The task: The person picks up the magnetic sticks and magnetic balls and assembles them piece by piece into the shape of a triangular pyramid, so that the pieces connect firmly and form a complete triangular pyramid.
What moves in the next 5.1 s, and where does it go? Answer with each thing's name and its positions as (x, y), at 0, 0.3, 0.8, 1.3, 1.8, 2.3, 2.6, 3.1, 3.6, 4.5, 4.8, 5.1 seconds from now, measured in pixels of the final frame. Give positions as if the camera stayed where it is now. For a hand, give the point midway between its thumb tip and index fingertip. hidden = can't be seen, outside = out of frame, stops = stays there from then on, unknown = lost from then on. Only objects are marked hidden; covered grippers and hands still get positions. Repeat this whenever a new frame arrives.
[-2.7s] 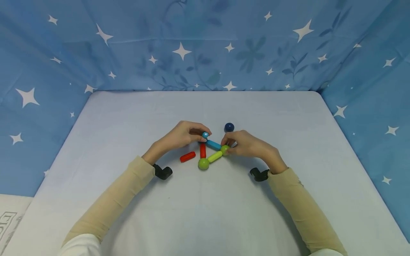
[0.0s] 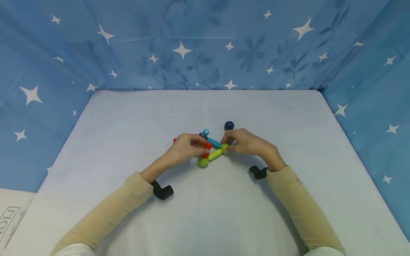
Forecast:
red magnetic stick: (176, 140) (176, 140) (176, 140) (179, 140) (183, 140) (184, 140) (192, 140) (202, 140) (204, 140) (205, 139) (208, 141) (209, 141)
left hand: (211, 149) (211, 149) (211, 149) (199, 142) (187, 140) (187, 142) (198, 142) (206, 142) (208, 142) stops

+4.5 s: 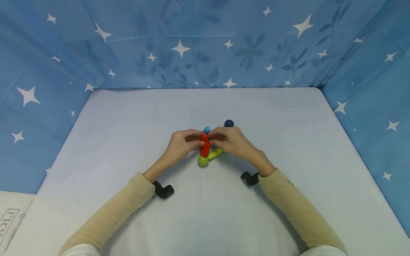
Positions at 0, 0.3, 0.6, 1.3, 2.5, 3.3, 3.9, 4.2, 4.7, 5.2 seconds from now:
red magnetic stick: (204, 139) (208, 140) (209, 140) (221, 138) (220, 143) stops
dark blue magnetic ball: (229, 124) (229, 124) (229, 124) (229, 124) (229, 124) (229, 124) (228, 127) (227, 127) (222, 124) (214, 129)
light blue magnetic stick: (206, 131) (206, 131) (206, 131) (206, 133) (204, 138) stops
right hand: (212, 141) (214, 142) (214, 143) (224, 140) (223, 144) (234, 122) (229, 128) (228, 128) (223, 125) (217, 130)

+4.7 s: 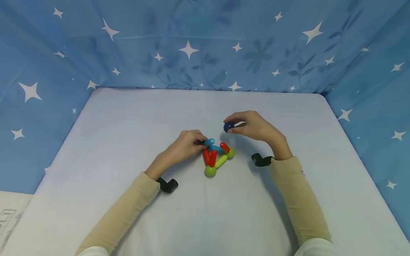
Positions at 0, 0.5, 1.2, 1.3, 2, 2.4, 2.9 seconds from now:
red magnetic stick: (213, 159) (213, 159) (213, 159) (213, 159) (216, 159) (216, 159) (210, 150)
red magnetic stick: (225, 148) (225, 148) (225, 148) (225, 148) hidden hidden (218, 141)
dark blue magnetic ball: (229, 127) (222, 132) (214, 144) (214, 144) (218, 146) (218, 145) (210, 137)
triangle of magnetic sticks and balls: (215, 156) (215, 156) (215, 156) (215, 156) (217, 157) (217, 157) (210, 149)
right hand: (230, 128) (225, 134) (217, 144) (217, 145) (222, 148) (223, 148) (228, 132)

